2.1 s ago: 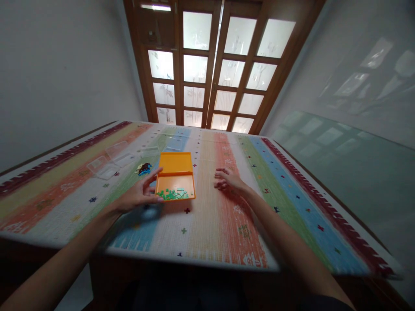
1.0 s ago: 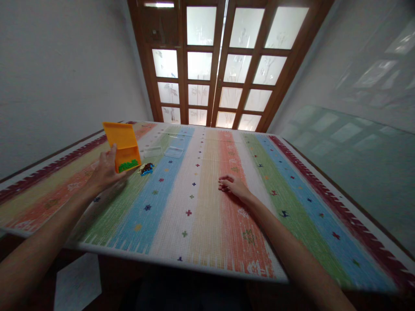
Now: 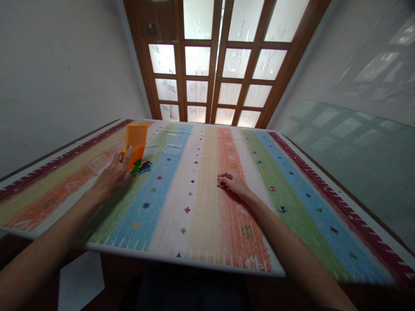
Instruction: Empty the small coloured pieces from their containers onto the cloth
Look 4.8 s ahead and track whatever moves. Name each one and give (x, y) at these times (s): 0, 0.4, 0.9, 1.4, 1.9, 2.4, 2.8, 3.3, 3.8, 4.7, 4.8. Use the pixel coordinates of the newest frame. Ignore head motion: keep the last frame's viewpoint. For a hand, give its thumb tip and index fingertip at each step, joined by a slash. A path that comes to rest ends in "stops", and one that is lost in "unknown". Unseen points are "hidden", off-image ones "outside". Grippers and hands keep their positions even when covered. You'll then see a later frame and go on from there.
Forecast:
orange hinged plastic box: (136, 145) (136, 144) (135, 144) (188, 173) (200, 174) (193, 175) (191, 174) (192, 179) (197, 168) (197, 154) (196, 154)
left hand: (132, 168)/(130, 150) (129, 168)/(130, 150) (129, 169)/(126, 148) (178, 199)/(178, 164) (187, 200)/(188, 170) (173, 195)/(177, 181) (185, 202)/(188, 203) (185, 200)/(185, 200) (150, 169)/(152, 171) (154, 165)/(153, 161) (153, 165)/(154, 163)
right hand: (218, 180)/(219, 179) (217, 180)/(219, 179) (218, 180)/(218, 179) (199, 199)/(200, 197) (206, 202)/(205, 206) (207, 198)/(207, 204) (200, 201)/(201, 206) (198, 201)/(201, 205) (197, 185)/(199, 189) (195, 167)/(196, 170) (195, 166)/(196, 170)

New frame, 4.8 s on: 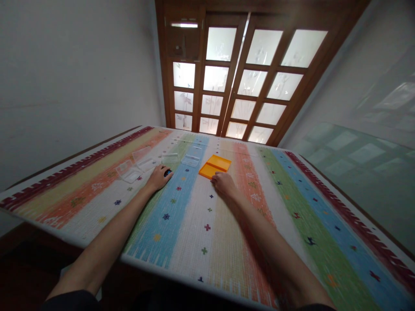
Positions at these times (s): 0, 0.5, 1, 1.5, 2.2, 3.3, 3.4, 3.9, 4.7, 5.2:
left hand: (172, 174)/(172, 172) (173, 176)/(175, 172) (172, 175)/(172, 171) (172, 174)/(171, 174) (173, 174)/(174, 173) (174, 176)/(170, 171) (174, 178)/(171, 171) (173, 174)/(172, 175) (173, 177)/(171, 170) (139, 161)/(152, 164)
right hand: (213, 180)/(213, 183) (211, 177)/(212, 179) (211, 175)/(211, 177) (215, 176)/(215, 178) (215, 176)/(215, 178) (217, 176)/(216, 178) (217, 177)/(216, 179) (234, 185)/(230, 184) (250, 202)/(244, 202) (251, 203)/(245, 202)

